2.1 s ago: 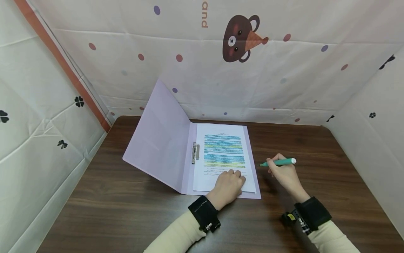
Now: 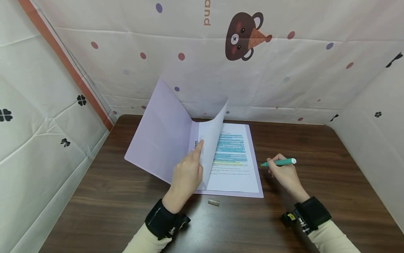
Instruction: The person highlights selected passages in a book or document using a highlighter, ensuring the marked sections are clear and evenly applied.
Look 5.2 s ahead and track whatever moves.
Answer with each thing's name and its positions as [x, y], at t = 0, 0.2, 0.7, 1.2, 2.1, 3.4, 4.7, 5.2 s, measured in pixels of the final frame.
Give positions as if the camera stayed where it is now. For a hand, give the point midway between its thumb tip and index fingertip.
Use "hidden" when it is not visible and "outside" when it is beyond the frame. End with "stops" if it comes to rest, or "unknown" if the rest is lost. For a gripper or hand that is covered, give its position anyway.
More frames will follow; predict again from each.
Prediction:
green highlighter: [279, 162] [278, 162] [278, 162] [278, 163] [278, 164] [276, 164] [271, 164] [268, 162]
top sheet of highlighted paper: [211, 144] [208, 143] [197, 142] [190, 141] [189, 144] [188, 142] [186, 141] [182, 143]
left hand: [201, 153] [196, 152] [183, 154] [179, 159] [177, 174] [191, 169] [209, 179] [206, 180]
right hand: [272, 164] [272, 164] [271, 163] [272, 164] [271, 165] [270, 165] [265, 164] [263, 163]

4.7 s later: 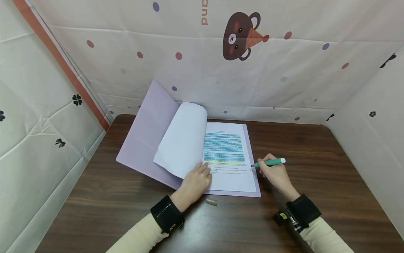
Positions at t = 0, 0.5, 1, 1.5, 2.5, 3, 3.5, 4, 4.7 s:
green highlighter: [268, 163] [265, 162] [261, 160] [258, 157] [246, 156] [241, 157] [235, 159] stops
right hand: [262, 163] [260, 162] [257, 161] [252, 158] [241, 157] [236, 159] [232, 161] [229, 162] [228, 162]

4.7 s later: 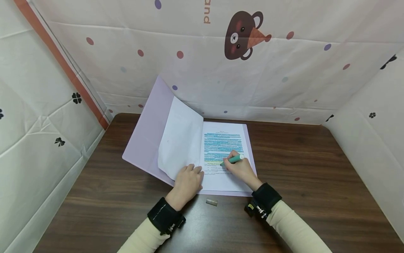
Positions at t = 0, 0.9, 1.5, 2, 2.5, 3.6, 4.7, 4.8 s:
green highlighter: [233, 160] [234, 160] [236, 160] [239, 160] [241, 161] [248, 160] stops
right hand: [229, 162] [230, 163] [233, 163] [235, 163] [237, 164] [244, 164] stops

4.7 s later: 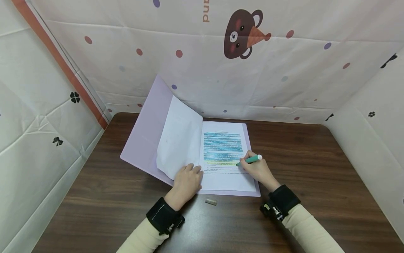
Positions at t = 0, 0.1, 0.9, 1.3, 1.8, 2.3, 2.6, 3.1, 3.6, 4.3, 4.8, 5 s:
green highlighter: [251, 160] [251, 160] [253, 160] [255, 160] [257, 160] [258, 160] [259, 160] [260, 160] [261, 160] [257, 159] [247, 157] [244, 158]
right hand: [246, 163] [246, 163] [249, 163] [250, 163] [251, 163] [254, 163] [255, 163] [255, 163] [256, 163] [252, 161] [243, 160] [240, 160]

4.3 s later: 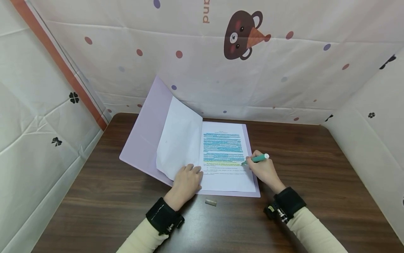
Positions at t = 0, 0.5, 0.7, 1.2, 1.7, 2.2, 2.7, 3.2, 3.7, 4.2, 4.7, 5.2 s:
green highlighter: [256, 160] [247, 158] [244, 159] [236, 159] [230, 159] [222, 159] [218, 160] stops
right hand: [252, 162] [242, 161] [240, 161] [232, 162] [225, 162] [218, 162] [213, 162] [211, 163] [210, 163] [210, 163] [211, 163] [214, 163]

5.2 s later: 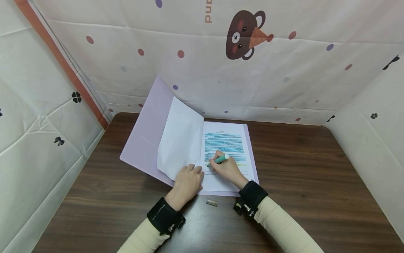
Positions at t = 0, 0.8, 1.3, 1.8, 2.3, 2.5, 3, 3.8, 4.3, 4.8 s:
green highlighter: [219, 160] [222, 160] [223, 160] [226, 160] [228, 160] [229, 160] [229, 160] [229, 160] [236, 160] [248, 159]
right hand: [215, 163] [217, 164] [219, 163] [221, 164] [223, 164] [224, 164] [225, 163] [224, 163] [232, 162] [241, 161]

